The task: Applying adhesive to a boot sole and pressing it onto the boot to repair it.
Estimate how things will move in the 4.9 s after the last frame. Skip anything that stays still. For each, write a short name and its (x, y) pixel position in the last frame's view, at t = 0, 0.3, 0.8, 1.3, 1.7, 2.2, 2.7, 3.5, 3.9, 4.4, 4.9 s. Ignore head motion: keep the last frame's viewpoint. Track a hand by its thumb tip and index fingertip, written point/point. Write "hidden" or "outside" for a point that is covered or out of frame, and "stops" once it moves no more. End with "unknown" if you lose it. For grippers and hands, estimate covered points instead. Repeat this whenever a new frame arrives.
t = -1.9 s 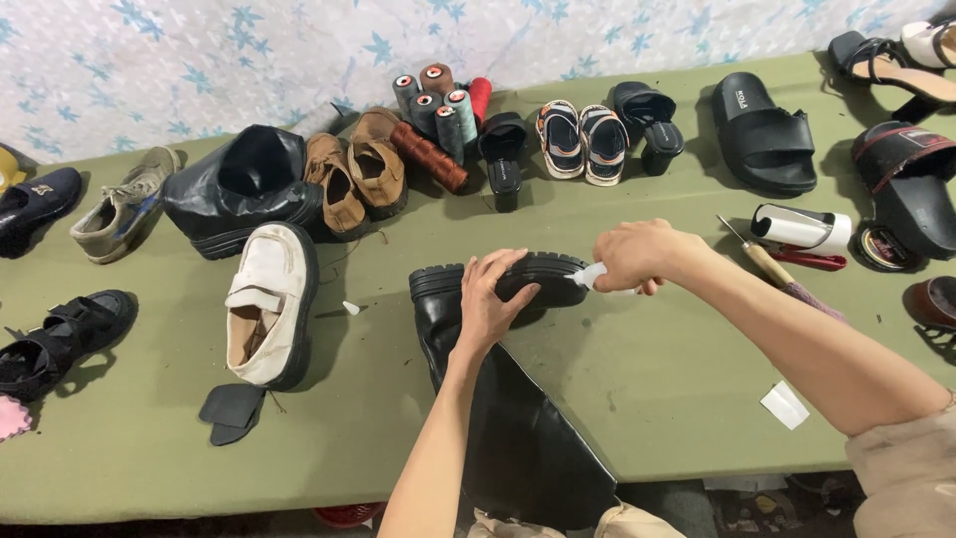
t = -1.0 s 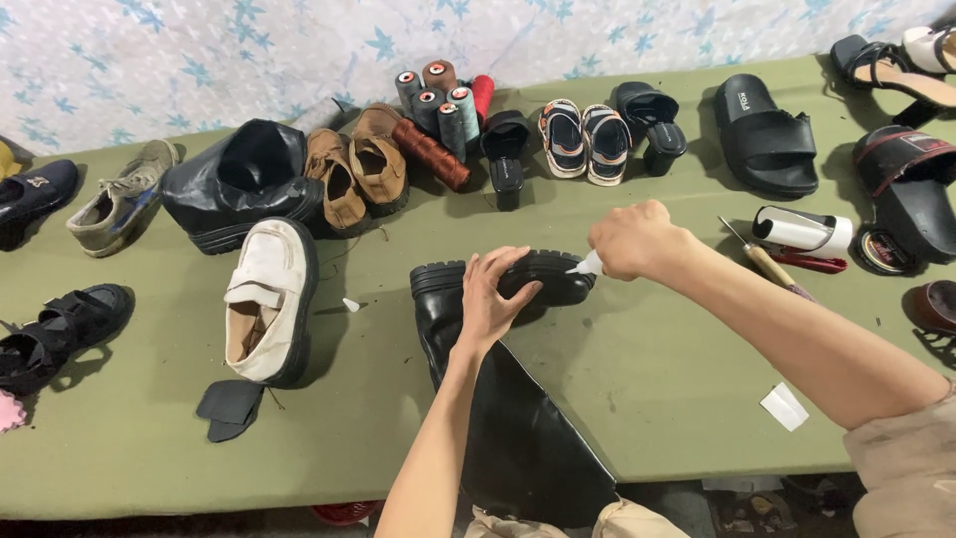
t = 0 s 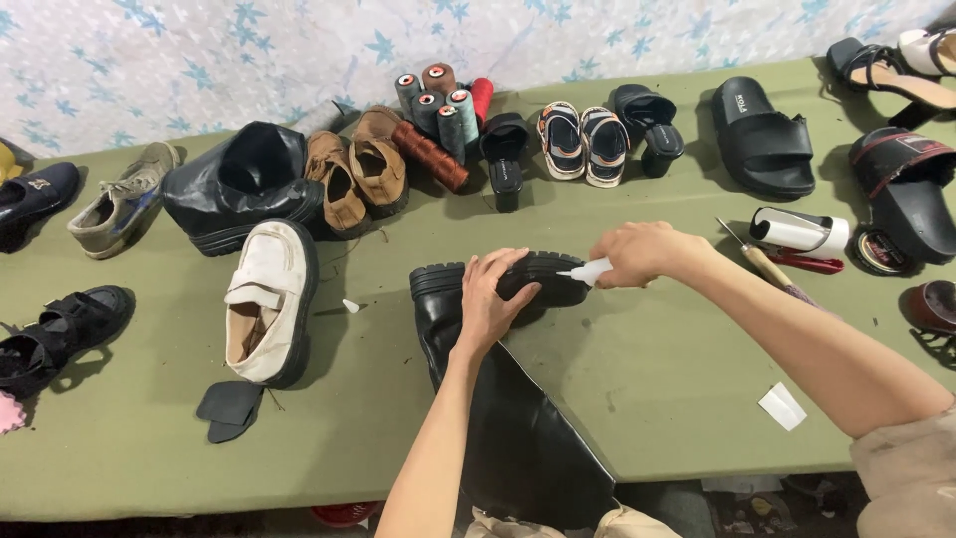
small white glue bottle: (596, 272) (582, 272) (573, 272) (612, 264) (712, 183) (703, 173) stops
small white bottle cap: (351, 306) (351, 306) (351, 306) (351, 306) (351, 306) (351, 306) (351, 306) (351, 306) (348, 310) (347, 319) (516, 315)
left hand: (540, 287)/(528, 250) (538, 288)/(527, 247) (540, 288)/(527, 249) (539, 286)/(526, 252) (543, 288)/(530, 255) (539, 287)/(529, 257) (539, 286)/(528, 255) (489, 296)/(478, 264) (364, 310)/(330, 307) (349, 318)/(341, 316) (530, 318)/(523, 309)
right hand: (599, 281)/(602, 268) (595, 275)/(601, 268) (601, 270)/(603, 274) (609, 275)/(607, 270) (705, 188)/(720, 175) (698, 180)/(711, 167) (702, 177)/(735, 145) (604, 313)/(602, 272) (615, 315)/(605, 280) (617, 315)/(604, 284) (552, 323)/(533, 301)

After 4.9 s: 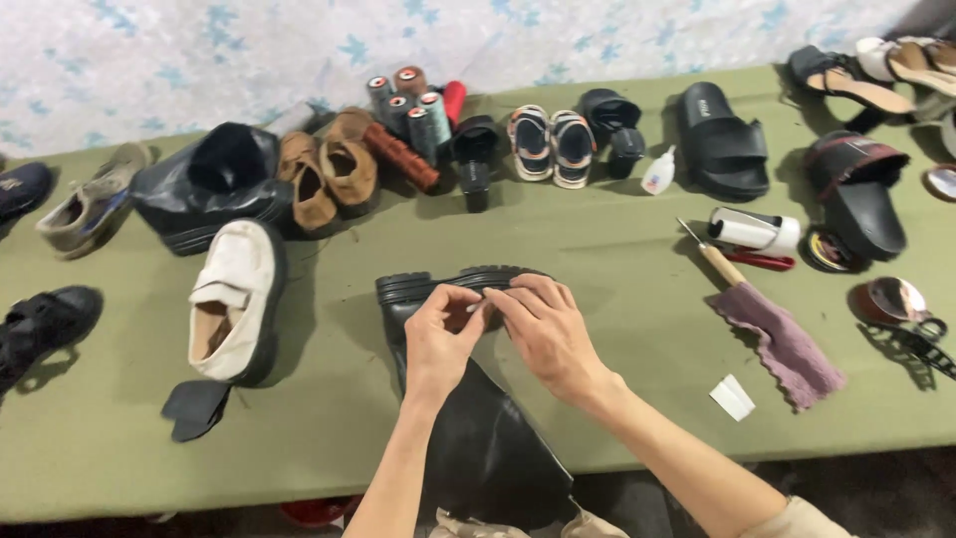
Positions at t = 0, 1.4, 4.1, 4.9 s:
small white bottle cap: (475, 306) (722, 144) hidden (669, 149)
left hand: (488, 309)/(481, 301) (305, 348)/(307, 345) (316, 366)/(314, 357) (313, 350)/(313, 348)
right hand: (509, 315)/(491, 293) (705, 154)/(706, 154) (754, 174)/(742, 172) (686, 141)/(671, 146)

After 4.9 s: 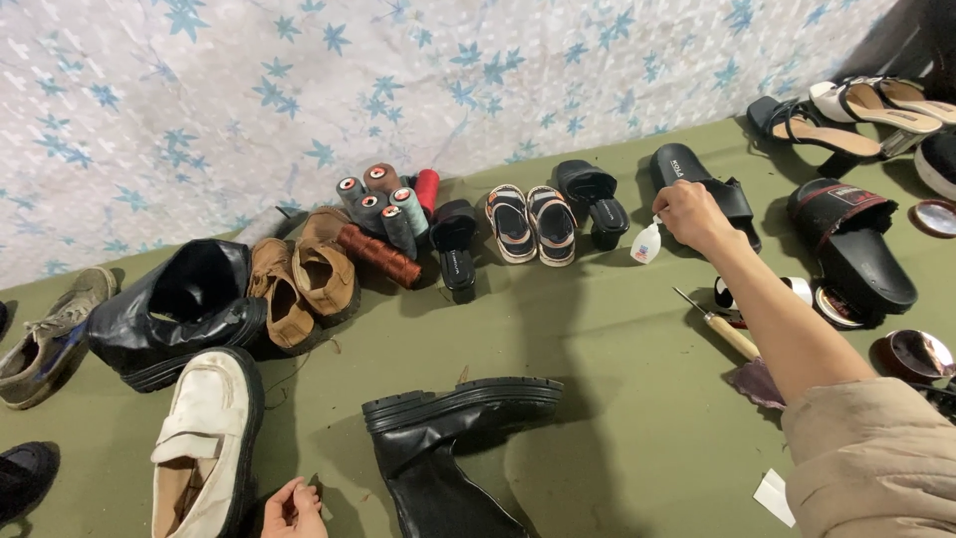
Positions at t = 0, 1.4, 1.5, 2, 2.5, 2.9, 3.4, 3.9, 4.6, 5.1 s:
tall black leather boot: (433, 471) (433, 471) (433, 471) (433, 471) (468, 525) (473, 516) (474, 521) (475, 521) (473, 511) (472, 511)
left hand: (301, 485)/(300, 481) (299, 486)/(301, 482) (298, 487)/(301, 479) (298, 487)/(302, 477) (488, 443)/(439, 394) (500, 409)/(488, 373) (499, 403)/(487, 374) (499, 401)/(489, 375) (496, 391)/(485, 365) (499, 390)/(488, 361)
right hand: (671, 207)/(656, 212) (656, 215)/(656, 221) (654, 216)/(655, 219) (625, 233)/(624, 211) (521, 435)/(529, 350) (513, 417)/(506, 370) (511, 403)/(507, 368) (507, 399)/(506, 369) (509, 390)/(509, 361) (506, 389)/(503, 358)

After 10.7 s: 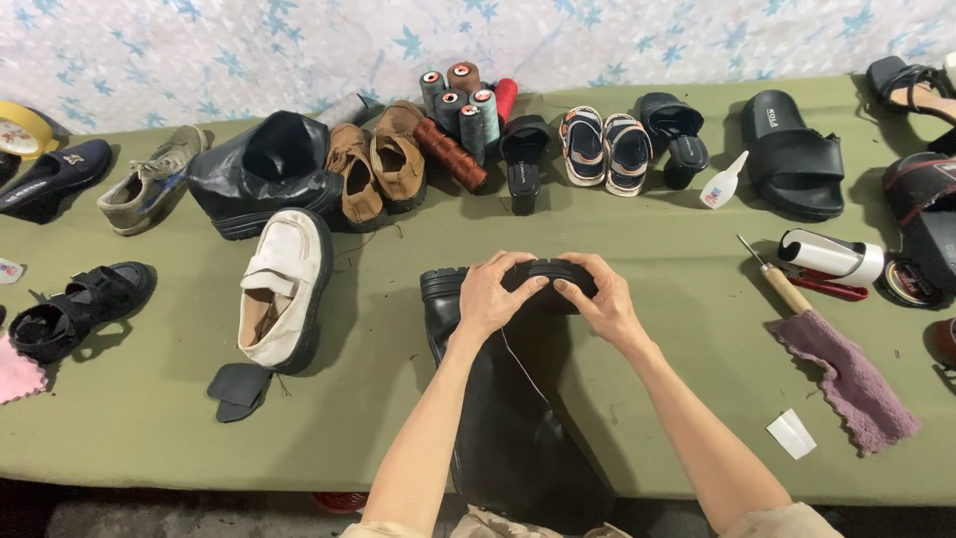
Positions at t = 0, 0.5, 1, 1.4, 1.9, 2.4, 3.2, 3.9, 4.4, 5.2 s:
left hand: (546, 281)/(535, 263) (546, 281)/(535, 263) (546, 282)/(534, 263) (546, 282)/(533, 262) (546, 281)/(533, 263) (546, 281)/(533, 263) (488, 257)/(507, 247) (468, 306)/(416, 282) (467, 307)/(416, 281) (410, 302)/(407, 290)
right hand: (554, 281)/(560, 260) (555, 279)/(561, 261) (555, 278)/(560, 261) (555, 278)/(560, 260) (555, 278)/(559, 260) (555, 277)/(559, 259) (590, 270)/(560, 274) (554, 305)/(595, 260) (557, 307)/(598, 259) (584, 298)/(597, 267)

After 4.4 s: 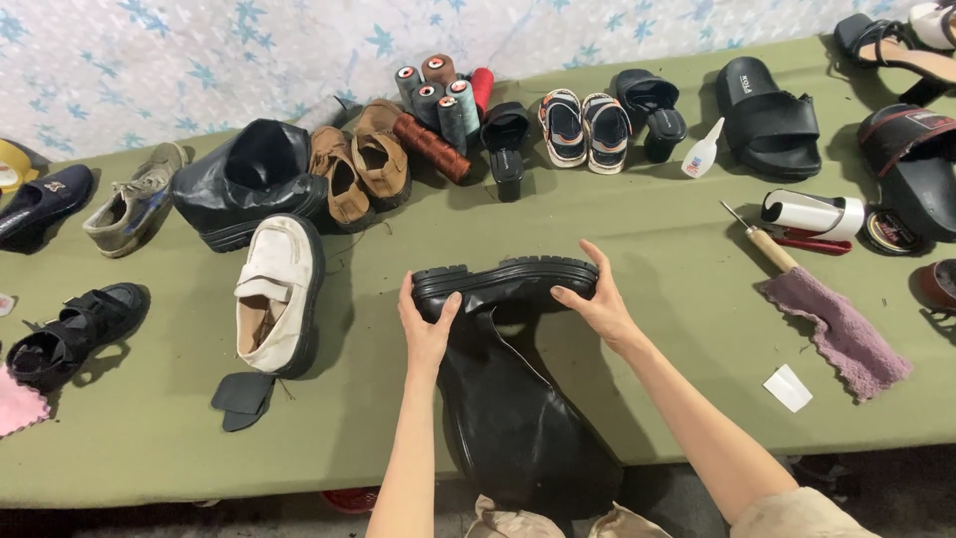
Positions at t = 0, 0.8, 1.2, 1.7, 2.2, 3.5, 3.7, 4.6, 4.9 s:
tall black leather boot: (493, 371) (503, 366) (521, 359) (534, 361) (552, 345) (522, 265) (552, 243) (576, 289) (586, 293)
left hand: (461, 294)/(409, 275) (405, 296)/(401, 284) (441, 307)/(424, 276) (491, 304)/(436, 275) (474, 299)/(448, 277) (489, 299)/(429, 238) (495, 299)/(434, 253) (472, 310)/(443, 297) (447, 307)/(444, 300)
right hand: (549, 286)/(586, 236) (576, 276)/(586, 245) (610, 259)/(605, 246) (617, 260)/(609, 246) (624, 243)/(612, 236) (554, 297)/(568, 212) (604, 259)/(605, 226) (619, 262)/(625, 230) (502, 330)/(480, 282)

